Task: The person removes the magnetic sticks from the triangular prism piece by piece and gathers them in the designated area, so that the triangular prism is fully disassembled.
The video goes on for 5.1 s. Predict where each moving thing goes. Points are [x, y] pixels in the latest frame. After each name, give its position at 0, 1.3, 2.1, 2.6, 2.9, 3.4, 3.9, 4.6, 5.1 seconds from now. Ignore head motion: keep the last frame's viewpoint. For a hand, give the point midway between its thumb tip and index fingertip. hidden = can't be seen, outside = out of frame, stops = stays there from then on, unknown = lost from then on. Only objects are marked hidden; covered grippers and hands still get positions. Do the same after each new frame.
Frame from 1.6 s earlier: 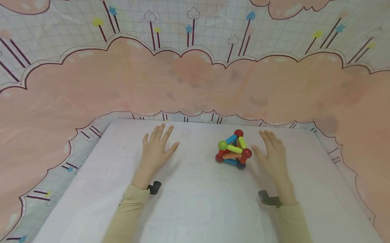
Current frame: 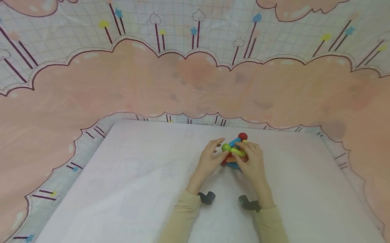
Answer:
green magnetic ball: [226, 148] [227, 148] [226, 148] [227, 148] [225, 147] [219, 144] [216, 145] [210, 137] [208, 135]
left hand: [222, 145] [226, 147] [226, 148] [226, 147] [224, 146] [216, 143] [213, 144] [206, 136] [204, 134]
right hand: [230, 149] [229, 151] [229, 150] [230, 150] [230, 150] [230, 152] [233, 153] [238, 154] [239, 155]

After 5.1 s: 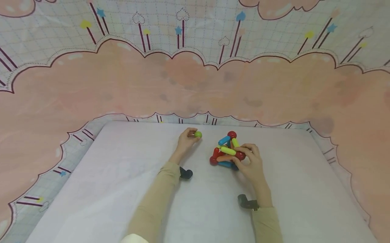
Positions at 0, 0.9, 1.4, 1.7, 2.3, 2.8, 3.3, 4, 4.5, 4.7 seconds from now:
left hand: [195, 134] [194, 137] [194, 137] [194, 136] [190, 132] [197, 136] [207, 142] [216, 149] [219, 150] [223, 152]

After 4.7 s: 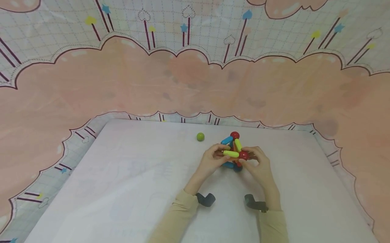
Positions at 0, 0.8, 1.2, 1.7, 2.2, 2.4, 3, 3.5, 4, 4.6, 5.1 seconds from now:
yellow magnetic stick: [231, 154] [231, 153] [231, 154] [231, 154] [229, 155] [227, 153] [210, 144] [198, 143] [198, 144] [197, 146] [196, 147]
left hand: [226, 152] [233, 153] [233, 154] [233, 155] [232, 155] [230, 153] [211, 145] [196, 143] [194, 144] [193, 145] [192, 146]

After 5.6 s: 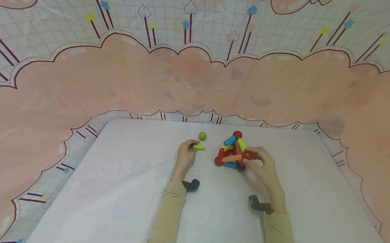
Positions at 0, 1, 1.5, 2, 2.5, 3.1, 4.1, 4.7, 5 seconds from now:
blue magnetic stick: [230, 140] [230, 140] [228, 144] [227, 148] [228, 148] [224, 146] [222, 145] [220, 144] [213, 143]
red magnetic stick: [221, 153] [221, 153] [222, 159] hidden hidden [222, 163] stops
left hand: [194, 146] [196, 139] [212, 141] [227, 146] [227, 147] [223, 145] [220, 144] [216, 144] [209, 142]
right hand: [240, 155] [238, 148] [239, 150] [239, 152] [236, 142] [226, 138] stops

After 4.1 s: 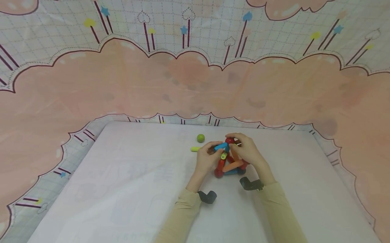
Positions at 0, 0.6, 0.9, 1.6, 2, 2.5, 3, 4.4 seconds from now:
blue magnetic stick: [221, 146] [219, 146] [211, 144] [198, 147] [197, 152] stops
left hand: [218, 146] [215, 145] [207, 144] [192, 147] [190, 151] [190, 152] [189, 153] [193, 148]
right hand: [224, 140] [224, 140] [225, 139] [225, 139] [225, 139] [225, 139] [225, 139] [234, 144]

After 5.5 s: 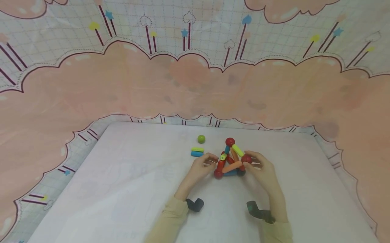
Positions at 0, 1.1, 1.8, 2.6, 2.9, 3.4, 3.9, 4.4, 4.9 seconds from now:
red magnetic stick: [221, 165] [221, 164] [219, 164] [216, 162] [210, 159] [199, 155] [195, 157] stops
left hand: [213, 162] [217, 165] [216, 165] [214, 163] [207, 160] [195, 156] [191, 157] stops

